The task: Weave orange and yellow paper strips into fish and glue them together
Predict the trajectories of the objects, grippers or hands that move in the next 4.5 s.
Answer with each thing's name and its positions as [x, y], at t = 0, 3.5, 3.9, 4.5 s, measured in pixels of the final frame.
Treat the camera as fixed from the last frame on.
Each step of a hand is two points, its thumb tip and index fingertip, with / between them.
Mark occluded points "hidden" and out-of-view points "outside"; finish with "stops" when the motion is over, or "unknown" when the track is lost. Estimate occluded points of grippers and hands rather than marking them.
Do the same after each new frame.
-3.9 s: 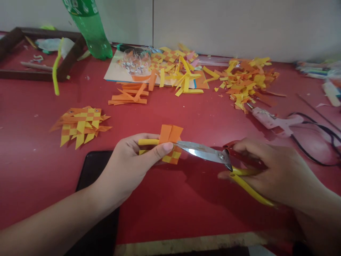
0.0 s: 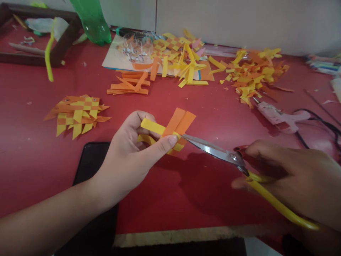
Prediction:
scissors with yellow and red handles: [241, 164] hidden hidden [238, 155]
woven orange and yellow paper fish: [170, 139] [178, 146] [179, 146] [176, 142]
left hand: [176, 135]/[155, 131] [181, 143]/[161, 136] [181, 146]/[161, 140] [177, 139]/[168, 130]

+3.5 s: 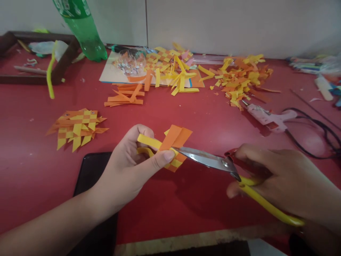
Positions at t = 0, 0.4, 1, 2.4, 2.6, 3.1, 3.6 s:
scissors with yellow and red handles: hidden hidden [231, 157] [225, 135] [223, 132] [220, 132] [226, 134]
woven orange and yellow paper fish: [170, 152] [171, 153] [168, 149] [175, 150] [174, 146] [170, 147] [147, 148]
left hand: [173, 149]/[155, 144] [173, 153]/[154, 148] [169, 146]/[161, 138] [170, 148]/[156, 146] [171, 151]/[156, 140] [167, 148]/[163, 143] [168, 143]/[150, 129]

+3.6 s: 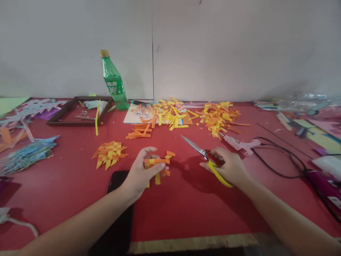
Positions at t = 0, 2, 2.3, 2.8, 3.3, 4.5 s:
scissors with yellow and red handles: [208, 157] [210, 164] [209, 164] [212, 174] [216, 187] [220, 198]
woven orange and yellow paper fish: [155, 166] [165, 163] [167, 165] [158, 164] [159, 169] [162, 173]
left hand: [167, 162]/[156, 154] [164, 164]/[162, 161] [164, 160]/[162, 162] [165, 162]/[157, 163] [167, 166]/[155, 166] [170, 171]/[159, 169]
right hand: [199, 163]/[214, 160] [205, 174]/[211, 163] [203, 174]/[209, 161] unknown

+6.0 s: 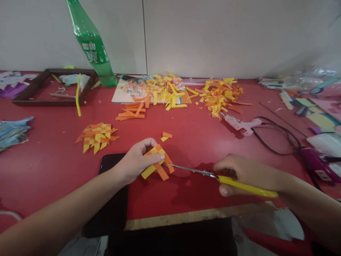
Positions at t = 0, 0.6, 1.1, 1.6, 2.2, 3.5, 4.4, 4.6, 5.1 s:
scissors with yellow and red handles: [216, 176] [215, 175] [221, 164] [219, 164] [218, 172] [213, 175] [216, 172] [219, 171] [213, 169]
woven orange and yellow paper fish: [157, 158] [156, 157] [161, 150] [161, 142] [153, 141] [156, 146] [157, 144] [157, 144] [161, 148]
left hand: [167, 155]/[155, 152] [167, 154]/[156, 153] [164, 147]/[158, 141] [161, 143]/[150, 143] [161, 143]/[152, 147] [165, 151]/[163, 147] [164, 149]/[162, 143] [164, 149]/[162, 142] [168, 154]/[165, 147]
right hand: [215, 193]/[231, 182] [212, 193]/[226, 187] [218, 178]/[231, 175] [215, 178]/[228, 178] [213, 185]/[223, 189] [207, 190]/[225, 189] [212, 188]/[226, 188] [214, 185]/[226, 187] [207, 181]/[223, 184]

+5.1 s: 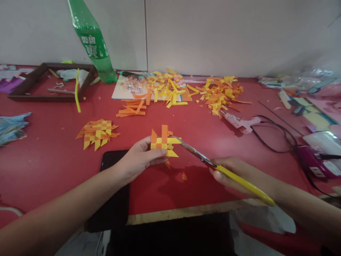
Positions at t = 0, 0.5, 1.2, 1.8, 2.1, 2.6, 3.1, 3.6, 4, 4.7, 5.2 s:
scissors with yellow and red handles: [214, 166] [214, 166] [214, 167] [215, 168] [217, 165] [221, 170] [216, 175] stops
woven orange and yellow paper fish: [163, 144] [163, 144] [163, 144] [159, 140] [160, 137] [160, 138] [162, 141] stops
left hand: [169, 150]/[167, 144] [169, 151]/[168, 144] [169, 150]/[168, 144] [162, 141]/[158, 139] [161, 139]/[153, 141] [162, 139]/[156, 141] [163, 142]/[159, 143] [165, 142]/[161, 144] [166, 144]/[163, 146] stops
right hand: [208, 177]/[223, 180] [208, 178]/[226, 181] [208, 177]/[227, 179] [211, 181]/[226, 182] [211, 175]/[225, 180] [218, 185]/[230, 186] [213, 188]/[225, 187] [212, 190]/[225, 189] [214, 192]/[226, 189] [212, 191]/[226, 189] [212, 191]/[227, 187]

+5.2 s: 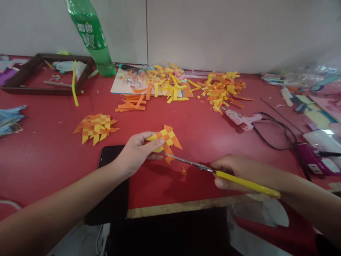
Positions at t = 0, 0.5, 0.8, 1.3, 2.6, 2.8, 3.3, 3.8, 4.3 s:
scissors with yellow and red handles: [214, 171] [213, 170] [214, 164] [228, 152] [225, 140] stops
woven orange and yellow paper fish: [164, 138] [162, 134] [158, 130] [159, 127] [126, 119] [122, 118] [125, 114] [127, 117] [126, 120]
small bunch of orange and yellow paper offcuts: hidden [167, 160] [167, 160] [167, 160] [170, 131] [169, 133] [166, 136] [169, 138] [157, 132]
left hand: [167, 139]/[163, 142] [163, 134]/[159, 137] [159, 131]/[154, 135] [159, 128]/[154, 133] unknown
right hand: [211, 186]/[226, 182] [210, 185]/[228, 179] [210, 179]/[224, 174] [223, 159]/[229, 157] [172, 130]/[165, 122] [169, 143]/[161, 128] [166, 143]/[160, 142] [168, 141]/[163, 144] [153, 140]/[152, 134]

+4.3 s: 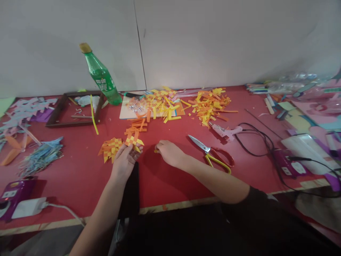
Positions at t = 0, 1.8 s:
woven orange and yellow paper fish: [134, 142] [144, 147]
left hand: [130, 142]/[133, 143] [143, 148]/[140, 144]
right hand: [154, 155]/[154, 149] [138, 111]/[137, 105]

